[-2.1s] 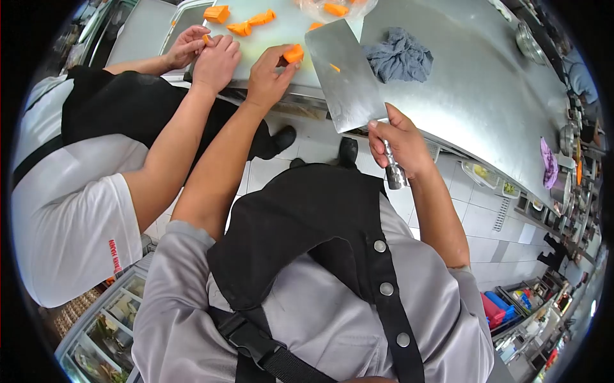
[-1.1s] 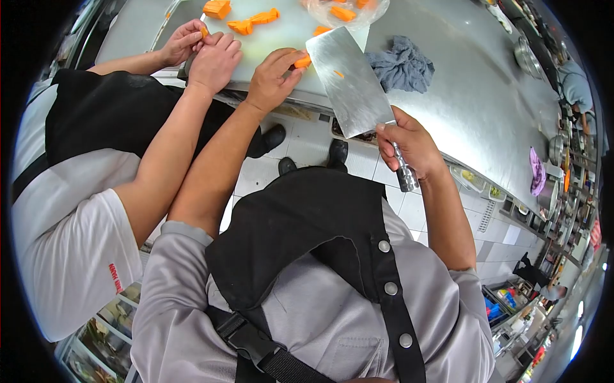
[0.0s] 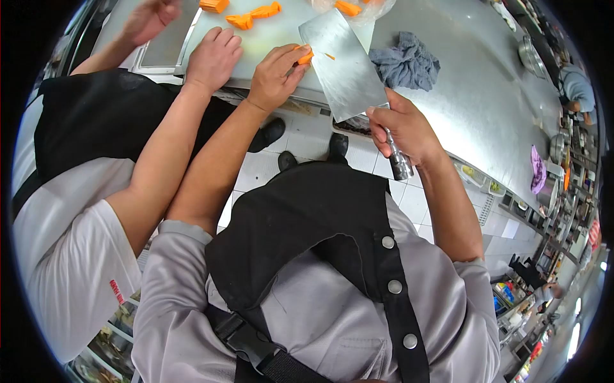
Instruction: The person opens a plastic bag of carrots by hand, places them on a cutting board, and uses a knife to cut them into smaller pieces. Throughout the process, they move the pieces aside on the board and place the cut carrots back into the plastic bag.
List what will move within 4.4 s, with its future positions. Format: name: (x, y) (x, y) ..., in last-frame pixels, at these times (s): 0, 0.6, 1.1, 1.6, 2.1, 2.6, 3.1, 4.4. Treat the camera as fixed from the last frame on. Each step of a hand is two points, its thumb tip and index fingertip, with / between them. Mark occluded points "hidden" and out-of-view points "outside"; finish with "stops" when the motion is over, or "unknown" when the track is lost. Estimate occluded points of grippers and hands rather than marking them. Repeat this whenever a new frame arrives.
steel cleaver: (345, 72) (346, 63) (355, 74) (347, 67) (383, 63) (382, 59) (374, 62) (373, 57)
tapered carrot wedge: (305, 57) (308, 59) (307, 55) (306, 55) (300, 47) (319, 49) (317, 54) (313, 51)
left hand: (305, 66)/(309, 47) (307, 66)/(311, 47) (307, 65)/(308, 47) (307, 65)/(308, 46) (306, 57)/(299, 41) (319, 59)/(321, 39) (315, 64)/(314, 44) (315, 62)/(310, 43)
right hand: (369, 112)/(364, 109) (369, 102)/(363, 99) (382, 116)/(372, 111) (370, 107)/(364, 105) (411, 105)/(407, 102) (412, 89)/(401, 86) (402, 87)/(393, 87) (403, 81)/(394, 82)

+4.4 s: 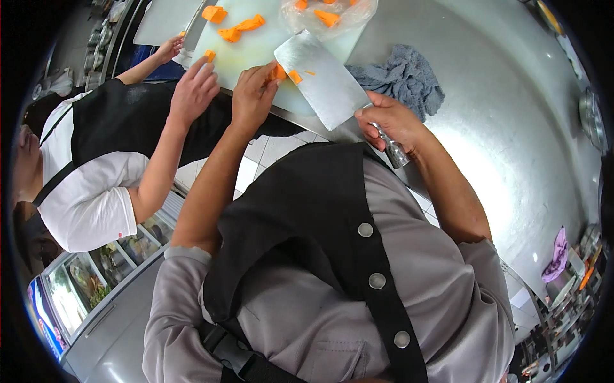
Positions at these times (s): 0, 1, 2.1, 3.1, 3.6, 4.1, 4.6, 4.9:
steel cleaver: (324, 82) (314, 72) (312, 76) (337, 53) (365, 77) (351, 88) (327, 112) (312, 106)
tapered carrot wedge: (278, 72) (279, 72) (280, 72) (270, 62) (267, 69) stops
small carrot offcut: (301, 44) (301, 44) (301, 44) (301, 44) (301, 44) (313, 44) (271, 31) (194, 51)
left hand: (279, 82)/(275, 63) (279, 82)/(277, 64) (278, 81)/(275, 63) (262, 73)/(259, 65) (225, 60)/(231, 58) (308, 53)/(310, 38) (267, 39)/(273, 33) (192, 46)/(199, 45)
right hand: (357, 112)/(352, 112) (343, 97)/(342, 99) (344, 108)/(350, 108) (370, 100)/(362, 93) (402, 129)/(394, 119) (367, 142)/(367, 135) (317, 164)/(325, 156) (303, 162)/(311, 158)

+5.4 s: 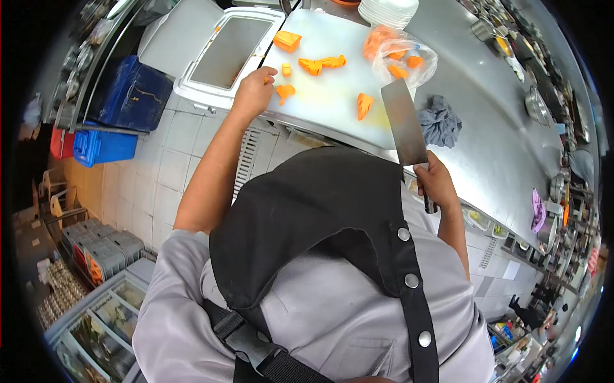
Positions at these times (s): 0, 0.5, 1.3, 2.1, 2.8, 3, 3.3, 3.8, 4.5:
steel cleaver: (405, 126) (406, 125) (402, 124) (403, 124) (420, 136) (420, 136) (419, 137) (421, 132) (417, 126)
tapered carrot wedge: (365, 105) (365, 105) (365, 105) (365, 105) (350, 96) (368, 93) (406, 68) hidden hidden
left hand: (272, 84)/(273, 74) (283, 95)/(288, 84) (283, 90)/(285, 82) (344, 98)/(339, 87) (349, 103)/(354, 87) (367, 102)/(370, 87) (405, 75)/(411, 60) (395, 43)/(395, 39) (394, 55)/(393, 42)
right hand: (416, 165)/(414, 160) (421, 164)/(417, 155) (414, 166)/(415, 163) (414, 167)/(421, 167) (435, 175)/(433, 169) (436, 175)/(438, 172) (432, 178)/(434, 174) (434, 174)/(439, 175) (432, 168)/(439, 166)

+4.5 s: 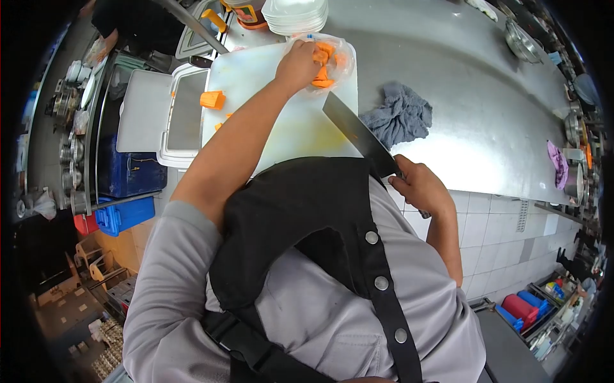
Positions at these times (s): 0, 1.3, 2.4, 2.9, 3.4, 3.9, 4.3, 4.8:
steel cleaver: (362, 137) (352, 131) hidden (352, 132) stops
clear plastic bag of carrots: (326, 63) (304, 64) stops
thick squared carrot block: (213, 100) (217, 100) (246, 100) (251, 103) (258, 108) (261, 113) (251, 100) (239, 86)
left hand: (319, 63)/(314, 48) (214, 111)/(214, 94) (250, 116)/(236, 91) (255, 120)/(244, 94) (257, 121)/(249, 95) (257, 124)/(252, 102) (246, 115)/(243, 89) (222, 94)/(246, 80)

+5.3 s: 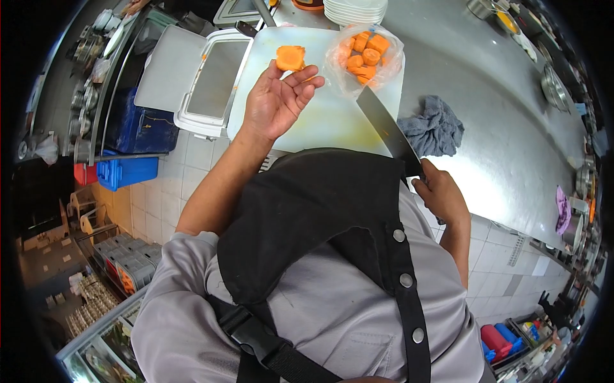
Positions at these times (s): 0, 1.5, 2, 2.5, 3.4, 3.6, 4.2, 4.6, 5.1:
clear plastic bag of carrots: (366, 57) (365, 58) (365, 59) (363, 59) (362, 53) (356, 54) (355, 54) (349, 56) (337, 59)
left hand: (274, 62)/(302, 57) (349, 47)/(349, 46) (349, 58)/(347, 46) (345, 55)/(346, 45) (350, 48)/(352, 46) (341, 41)/(341, 38) (331, 43)/(333, 41) (321, 46)/(322, 41) (312, 72)/(319, 65)

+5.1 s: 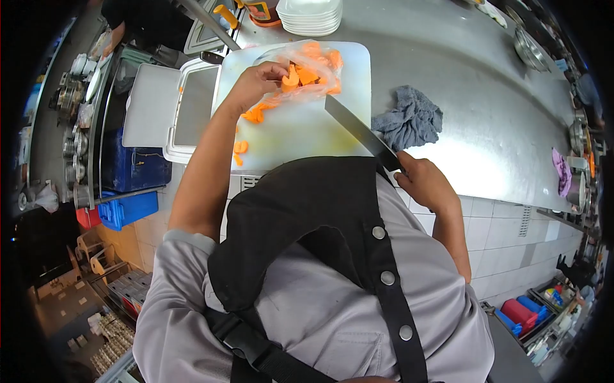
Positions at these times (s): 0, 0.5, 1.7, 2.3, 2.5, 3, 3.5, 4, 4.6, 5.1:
steel cleaver: (363, 133) (360, 132) (351, 121) (345, 122) (345, 122) (339, 127) (329, 125) stops
curved notched carrot piece: (291, 77) (285, 97) (296, 116) (292, 134) (291, 135) (291, 136) (291, 135) (289, 133) (230, 206) (230, 206)
left hand: (279, 89)/(284, 81) (289, 112)/(280, 103) (290, 128)/(283, 115) (280, 143)/(277, 137) (282, 145)/(278, 138) (281, 145)/(278, 139) (281, 144)/(277, 139) (282, 144)/(277, 136) (295, 303)/(282, 303) (346, 319)/(346, 310)
right hand: (399, 175)/(405, 166) (397, 173)/(401, 164) (390, 162)/(393, 151) (388, 155)/(388, 142) (387, 154)/(388, 143) (382, 159)/(384, 148) (374, 149)/(365, 134) (370, 143)/(370, 134) stops

